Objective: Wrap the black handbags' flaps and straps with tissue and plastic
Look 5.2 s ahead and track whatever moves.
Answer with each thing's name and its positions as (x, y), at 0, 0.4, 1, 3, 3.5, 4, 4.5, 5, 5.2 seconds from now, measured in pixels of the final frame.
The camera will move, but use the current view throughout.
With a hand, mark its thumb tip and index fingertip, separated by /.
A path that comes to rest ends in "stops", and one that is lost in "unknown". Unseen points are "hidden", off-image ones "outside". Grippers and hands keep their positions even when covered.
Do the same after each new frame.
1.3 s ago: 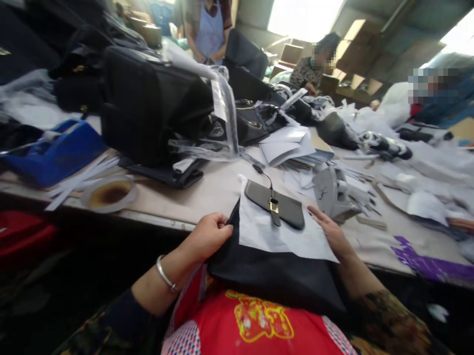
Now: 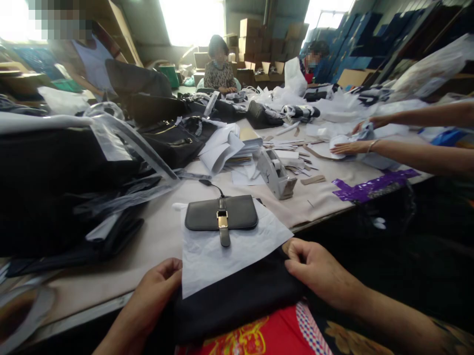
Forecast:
black flap handbag with gold clasp: (231, 262) (232, 263) (236, 263) (244, 259) (242, 257) (243, 262) (240, 261) (233, 263) (234, 254)
white tissue sheet: (226, 252) (228, 247) (244, 245) (244, 249) (241, 248) (241, 252) (236, 252) (223, 252) (223, 247)
right hand: (289, 266)/(301, 267) (276, 260)/(290, 265) (289, 264)/(301, 268) (266, 235)/(256, 226) unknown

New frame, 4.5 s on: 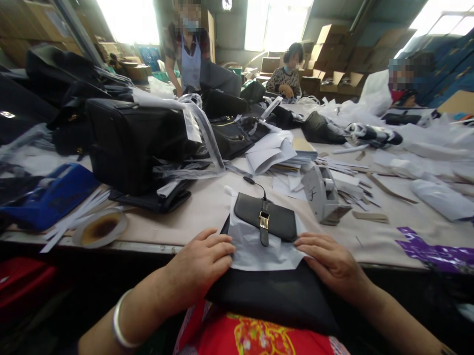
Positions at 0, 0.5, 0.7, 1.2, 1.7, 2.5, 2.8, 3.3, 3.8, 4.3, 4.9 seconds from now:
black flap handbag with gold clasp: (268, 261) (261, 260) (263, 253) (264, 254) (262, 254) (263, 259) (266, 258) (265, 262) (264, 271) (264, 263) (264, 267)
white tissue sheet: (267, 251) (253, 246) (255, 241) (256, 241) (260, 244) (266, 247) (270, 249) (264, 248) (268, 257) (263, 259) (268, 255)
left hand: (228, 266)/(233, 267) (227, 196)/(227, 185) (233, 196)/(230, 191) (243, 202)/(238, 200) (241, 205)/(241, 203) (241, 206)/(241, 206) (228, 211)/(232, 192) (222, 244)/(231, 248) (247, 245)/(251, 238) (242, 278)/(248, 243) (239, 217)/(239, 231)
right hand: (306, 257)/(294, 253) (304, 255)/(297, 257) (306, 252)/(300, 258) (308, 250)/(302, 258) (323, 221)/(309, 221) (296, 212)/(297, 215) (311, 224)/(308, 206) (306, 259)/(294, 259) (311, 258)/(309, 264) (293, 296)/(276, 262) (292, 226)/(285, 229)

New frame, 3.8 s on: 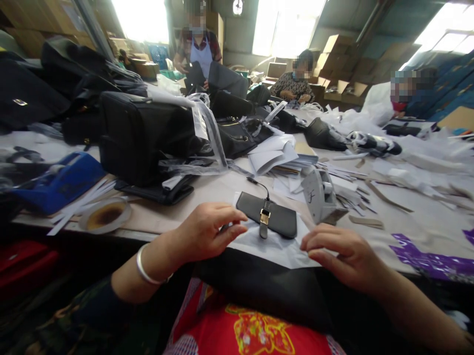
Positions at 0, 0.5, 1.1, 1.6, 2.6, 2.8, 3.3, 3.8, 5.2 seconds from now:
black flap handbag with gold clasp: (263, 258) (261, 257) (262, 260) (265, 243) (244, 215) (242, 216) (234, 214) (233, 212) (241, 216)
white tissue sheet: (267, 247) (261, 253) (265, 249) (271, 254) (245, 221) (239, 225) (219, 233) (205, 234) (228, 238)
left hand: (248, 234)/(251, 229) (240, 269)/(247, 237) (241, 211)/(239, 226) (241, 214)/(237, 206) (213, 223)/(215, 213) (209, 209)/(214, 198) (215, 205)/(216, 205) (207, 203)/(211, 208) (225, 200)/(224, 198)
right hand: (307, 251)/(304, 256) (287, 287)/(273, 257) (290, 224)/(284, 227) (305, 199)/(302, 189) (276, 222)/(284, 199) (274, 223)/(284, 199) (254, 230)/(243, 219) (210, 205)/(205, 197) (244, 215)/(243, 198)

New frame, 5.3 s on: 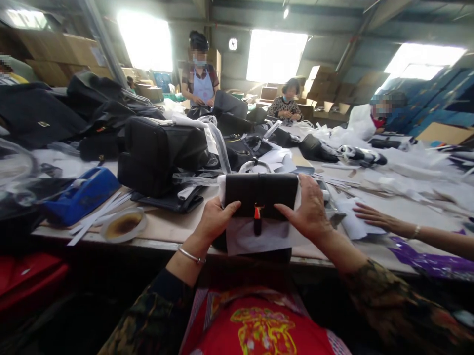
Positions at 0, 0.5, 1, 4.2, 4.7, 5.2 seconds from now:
black flap handbag with gold clasp: (258, 217) (253, 213) (257, 197) hidden hidden hidden
white tissue sheet: (256, 235) (252, 225) (253, 197) hidden hidden hidden
left hand: (239, 203)/(237, 201) (237, 192)/(234, 191) (244, 171)/(242, 178) unknown
right hand: (277, 204)/(296, 178) (278, 200)/(278, 198) (278, 182)/(277, 186) unknown

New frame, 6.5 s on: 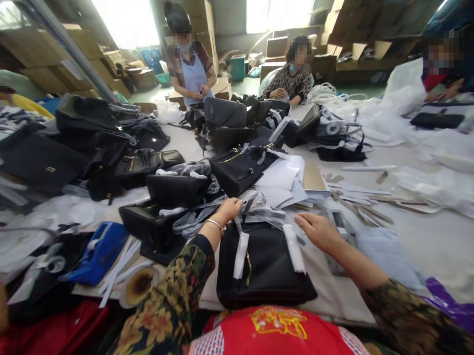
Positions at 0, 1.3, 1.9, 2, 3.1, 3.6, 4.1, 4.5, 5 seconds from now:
left hand: (243, 201)/(243, 209) (257, 215)/(246, 197) (253, 223)/(256, 216) (255, 222)/(258, 217) (243, 215)/(249, 203) (244, 211)/(247, 205) (261, 199)/(260, 200) (279, 241)/(276, 242) (252, 223)/(252, 226)
right hand: (294, 219)/(291, 223) (266, 217)/(263, 215) (267, 214)/(262, 211) (267, 214)/(262, 211) (278, 210)/(275, 207) (307, 196)/(301, 202) (282, 188)/(278, 180) (289, 219)/(291, 213) (323, 223)/(312, 214)

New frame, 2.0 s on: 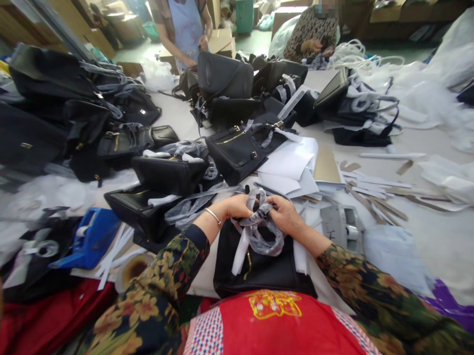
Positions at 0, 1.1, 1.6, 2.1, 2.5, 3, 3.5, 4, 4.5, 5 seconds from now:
black zipper handbag with plastic-wrapped straps: (263, 256) (264, 254) (258, 253) (267, 258) (265, 255) (271, 300) (272, 311) outside (278, 305) (267, 286)
left hand: (255, 220)/(260, 212) (243, 208)/(250, 194) (244, 204)/(248, 197) (266, 196)/(264, 195) (284, 249)/(279, 244) (255, 240)/(254, 238) (202, 228)/(195, 214) outside (252, 308)/(247, 283) (237, 303)/(233, 304)
right hand: (270, 209)/(264, 205) (286, 211)/(282, 206) (327, 200)/(318, 207) (296, 187)/(289, 173) (297, 220)/(299, 210) (351, 243)/(333, 227) (389, 354)/(371, 259) outside (349, 297)/(347, 293) (303, 286)/(306, 273)

